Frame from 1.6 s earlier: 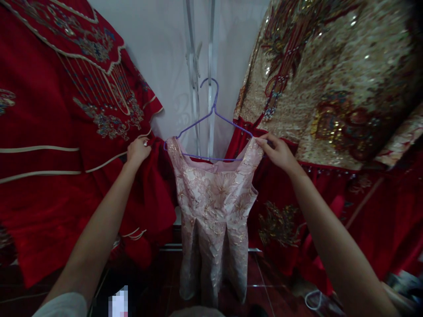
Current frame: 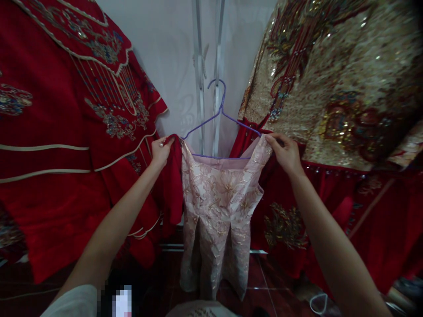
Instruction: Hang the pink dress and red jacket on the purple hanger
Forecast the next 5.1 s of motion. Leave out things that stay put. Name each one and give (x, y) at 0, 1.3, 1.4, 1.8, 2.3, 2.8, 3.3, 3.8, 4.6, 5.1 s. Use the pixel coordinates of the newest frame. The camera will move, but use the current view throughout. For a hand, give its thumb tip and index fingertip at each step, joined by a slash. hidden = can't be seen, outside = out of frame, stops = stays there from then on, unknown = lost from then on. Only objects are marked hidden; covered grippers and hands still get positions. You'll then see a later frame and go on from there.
pink sleeveless dress: (218, 216) (249, 234) (250, 234) (246, 238) (246, 239) (241, 236) (218, 220) (213, 218) (222, 220) (222, 221)
short red jacket: (173, 183) (212, 205) (216, 200) (208, 216) (210, 217) (211, 207) (157, 193) (157, 191) (165, 194) (174, 179)
left hand: (173, 138)/(173, 137) (228, 169)/(235, 168) (224, 174)/(234, 172) (220, 180)/(233, 178) (226, 178)/(236, 175) (225, 176)/(235, 173) (152, 152)/(149, 151) (156, 149)/(154, 148) (164, 153)/(160, 155) (183, 138)/(182, 137)
right hand: (269, 137)/(267, 138) (301, 156)/(297, 159) (302, 154)/(299, 157) (297, 149)/(294, 153) (299, 139)/(295, 142) (259, 137)/(258, 142) (263, 130)/(265, 139) (264, 130)/(266, 140) stops

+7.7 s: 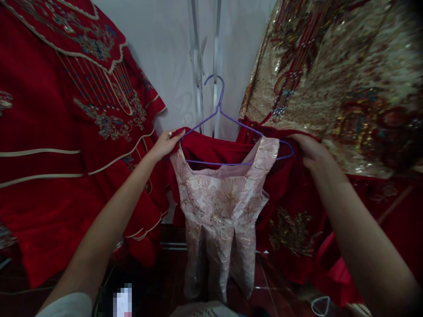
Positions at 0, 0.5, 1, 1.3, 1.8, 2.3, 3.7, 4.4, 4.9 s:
short red jacket: (221, 151) (214, 152) (213, 172) stops
left hand: (184, 132)/(185, 137) (169, 148)/(166, 137) (215, 172)/(216, 165) (215, 171)/(213, 159) (214, 171)/(210, 168) (215, 173)/(212, 169) (217, 177)/(216, 174) stops

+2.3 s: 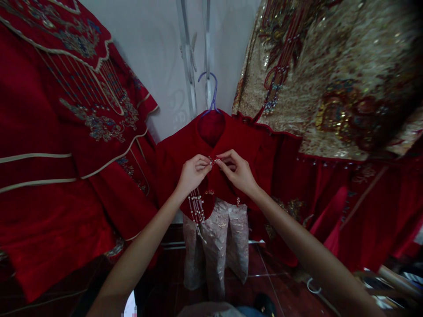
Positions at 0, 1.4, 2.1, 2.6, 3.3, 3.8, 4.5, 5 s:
left hand: (213, 167)/(210, 164) (215, 172)/(214, 169) (213, 170)/(215, 170) (214, 170)/(214, 171) (218, 193)/(214, 184) (217, 196)/(218, 190) (208, 194)/(199, 184) (207, 196)/(204, 194)
right hand: (219, 163)/(218, 160) (220, 166)/(218, 161) (217, 168)/(217, 160) (218, 166)/(216, 159) (220, 202)/(226, 182) (234, 194)/(233, 176) (216, 193)/(215, 185) (212, 193)/(215, 188)

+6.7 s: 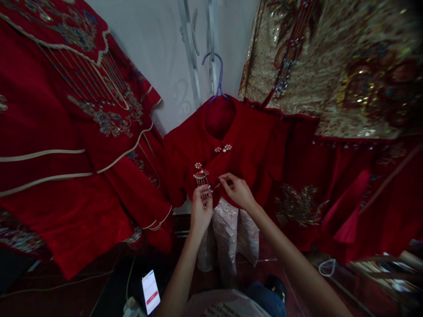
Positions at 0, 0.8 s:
right hand: (222, 180)/(218, 178) (220, 190)/(218, 190)

